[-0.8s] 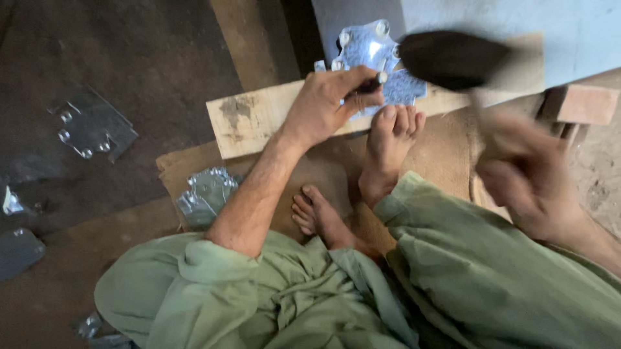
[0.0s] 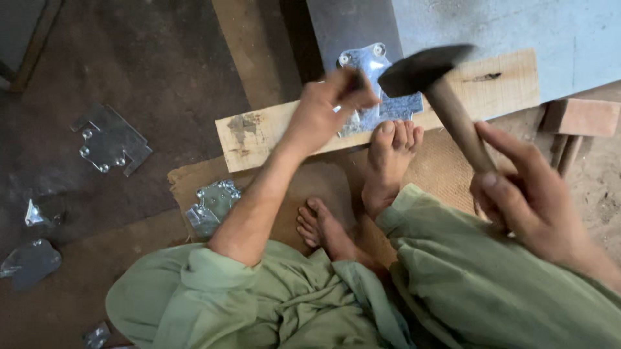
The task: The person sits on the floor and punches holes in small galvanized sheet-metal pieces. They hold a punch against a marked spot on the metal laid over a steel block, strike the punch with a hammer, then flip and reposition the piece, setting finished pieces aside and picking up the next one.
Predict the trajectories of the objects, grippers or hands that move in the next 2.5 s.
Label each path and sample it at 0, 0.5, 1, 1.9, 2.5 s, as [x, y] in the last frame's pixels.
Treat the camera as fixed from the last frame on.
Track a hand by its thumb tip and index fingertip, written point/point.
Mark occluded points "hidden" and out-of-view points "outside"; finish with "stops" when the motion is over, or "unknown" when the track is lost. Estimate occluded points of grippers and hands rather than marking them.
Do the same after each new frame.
wooden-handled steel hammer: [446, 105] [478, 98] [461, 111] [439, 92] [414, 111]
dark steel punch: [355, 81] [348, 46] [333, 71] [354, 97] [353, 106]
shiny galvanized sheet-metal piece: [376, 95] [369, 97] [369, 119] stops
left hand: [368, 91]/[363, 78] [365, 69]/[355, 51] [346, 89]/[350, 73] [366, 113]/[363, 98] [367, 117]/[364, 103]
right hand: [492, 181]/[486, 131] [489, 175]/[497, 125] [476, 190]/[482, 138] [483, 173]/[476, 119] [470, 180]/[459, 132]

